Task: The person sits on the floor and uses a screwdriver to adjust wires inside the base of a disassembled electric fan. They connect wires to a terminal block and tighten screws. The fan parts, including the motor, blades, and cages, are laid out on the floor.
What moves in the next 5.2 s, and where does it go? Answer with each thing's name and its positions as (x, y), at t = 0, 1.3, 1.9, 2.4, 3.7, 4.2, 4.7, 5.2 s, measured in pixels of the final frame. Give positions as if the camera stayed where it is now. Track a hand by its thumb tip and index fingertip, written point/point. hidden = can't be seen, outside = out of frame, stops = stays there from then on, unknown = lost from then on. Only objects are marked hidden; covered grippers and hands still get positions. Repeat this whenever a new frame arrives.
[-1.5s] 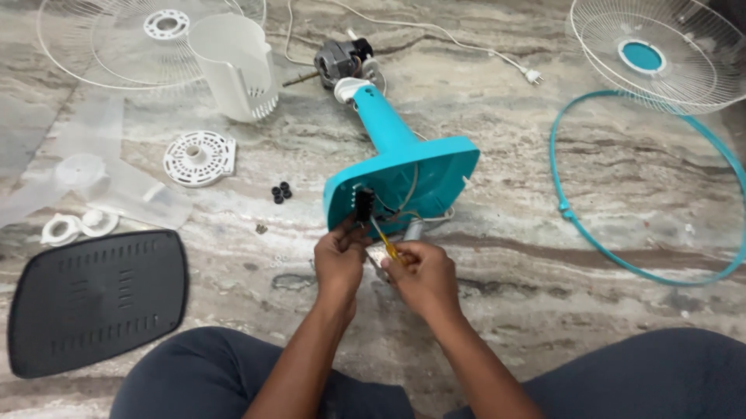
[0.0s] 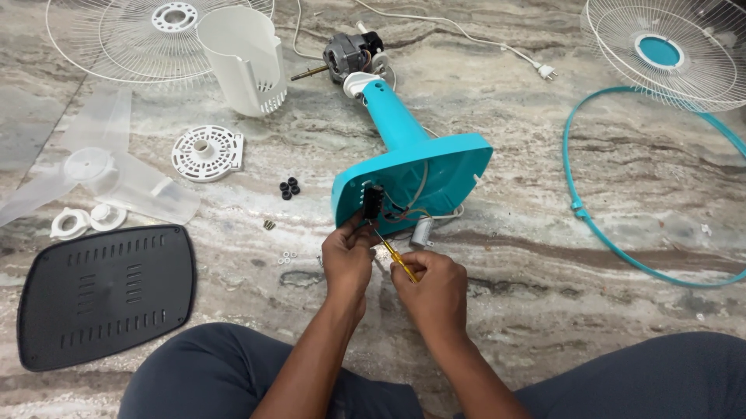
left hand: (366, 239)/(365, 212) (373, 238)/(361, 212) (371, 237)/(359, 213) (371, 237)/(360, 212) (369, 234)/(358, 213) (366, 233)/(357, 213) (347, 225)/(328, 227) (336, 216)/(327, 210)
right hand: (395, 266)/(402, 257) (388, 256)/(394, 251) (389, 258)/(392, 260) (388, 273)/(395, 261) (386, 271)/(392, 261) (385, 260)/(387, 263) (378, 263)/(385, 252) (380, 269)/(384, 251)

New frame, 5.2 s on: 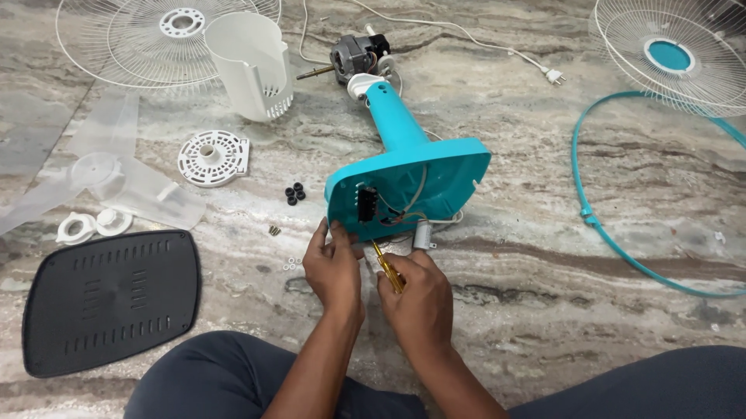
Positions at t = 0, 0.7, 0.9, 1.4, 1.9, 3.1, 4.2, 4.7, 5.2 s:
left hand: (339, 222)/(330, 216) (348, 224)/(335, 216) (370, 239)/(334, 218) (369, 239)/(335, 217) (365, 236)/(334, 217) (362, 232)/(337, 219) (342, 221)/(339, 215) stops
right hand: (383, 277)/(387, 258) (380, 264)/(378, 266) (378, 269)/(383, 260) (381, 275)/(384, 274) (379, 287)/(390, 270) (376, 288)/(384, 287) (375, 280)/(388, 269) (378, 276)/(385, 277) (375, 270)/(380, 278)

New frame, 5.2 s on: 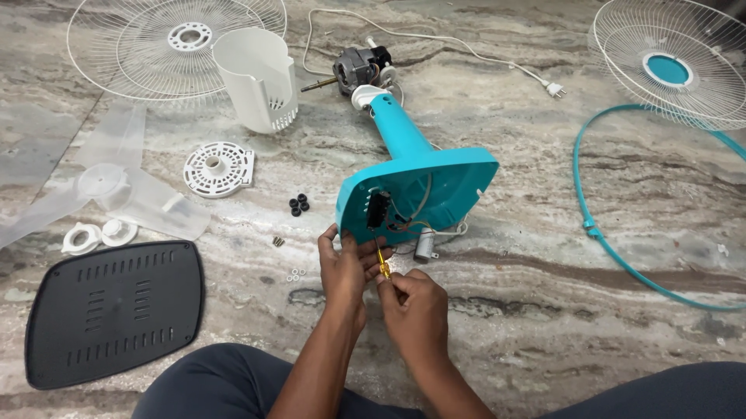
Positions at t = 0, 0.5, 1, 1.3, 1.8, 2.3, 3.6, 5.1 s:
right hand: (378, 279)/(383, 287) (388, 273)/(381, 279) (389, 278)/(396, 264) (383, 273)/(386, 271) (382, 273)/(390, 268) (383, 280)/(392, 276) (377, 278)/(383, 281) (382, 270)/(374, 278)

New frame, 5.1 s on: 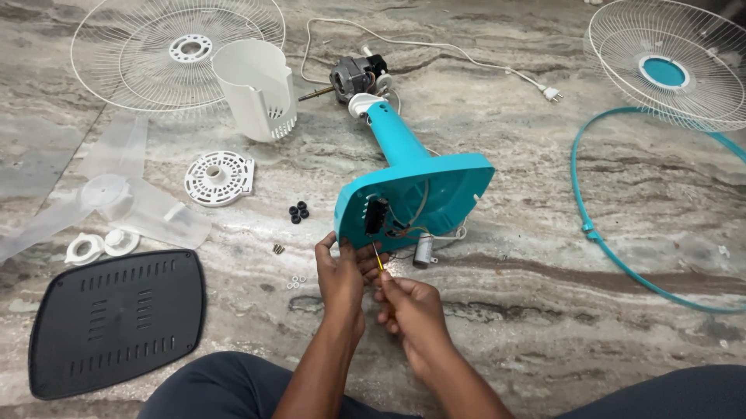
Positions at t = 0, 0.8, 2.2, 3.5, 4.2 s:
right hand: (382, 276)/(375, 284) (389, 282)/(395, 268) (389, 283)/(396, 269) (382, 288)/(386, 274) (377, 286)/(382, 294)

